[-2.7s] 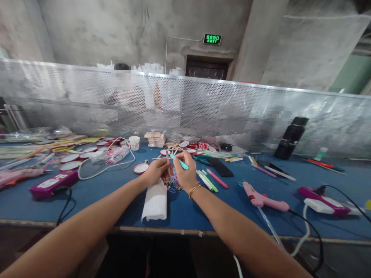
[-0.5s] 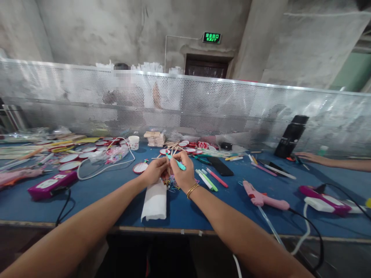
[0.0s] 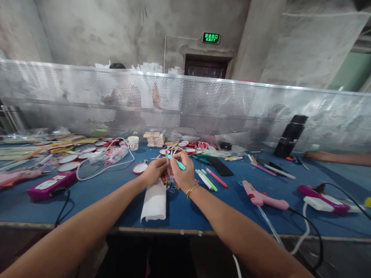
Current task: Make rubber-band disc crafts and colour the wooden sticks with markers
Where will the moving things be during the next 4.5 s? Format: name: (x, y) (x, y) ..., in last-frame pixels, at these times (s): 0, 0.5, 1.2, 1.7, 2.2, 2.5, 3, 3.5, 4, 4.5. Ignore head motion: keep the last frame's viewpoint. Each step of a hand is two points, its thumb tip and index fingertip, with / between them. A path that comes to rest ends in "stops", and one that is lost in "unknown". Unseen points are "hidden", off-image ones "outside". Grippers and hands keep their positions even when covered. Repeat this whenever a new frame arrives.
teal marker: (179, 164) (182, 163) (182, 160) stops
left hand: (174, 164)/(169, 169) (174, 163)/(170, 168) (174, 162)/(171, 169) (175, 165)/(174, 169) (165, 158)/(161, 162) (168, 157)/(170, 157) (173, 164)/(172, 169) (176, 165)/(170, 171) stops
right hand: (173, 158)/(173, 160) (175, 157)/(175, 159) (174, 155)/(173, 155) (172, 158)/(176, 155) (174, 155)/(179, 153) (175, 155)/(178, 153) (173, 157)/(178, 154) (178, 153)/(176, 151) (178, 155)/(180, 157) (178, 156)/(179, 158)

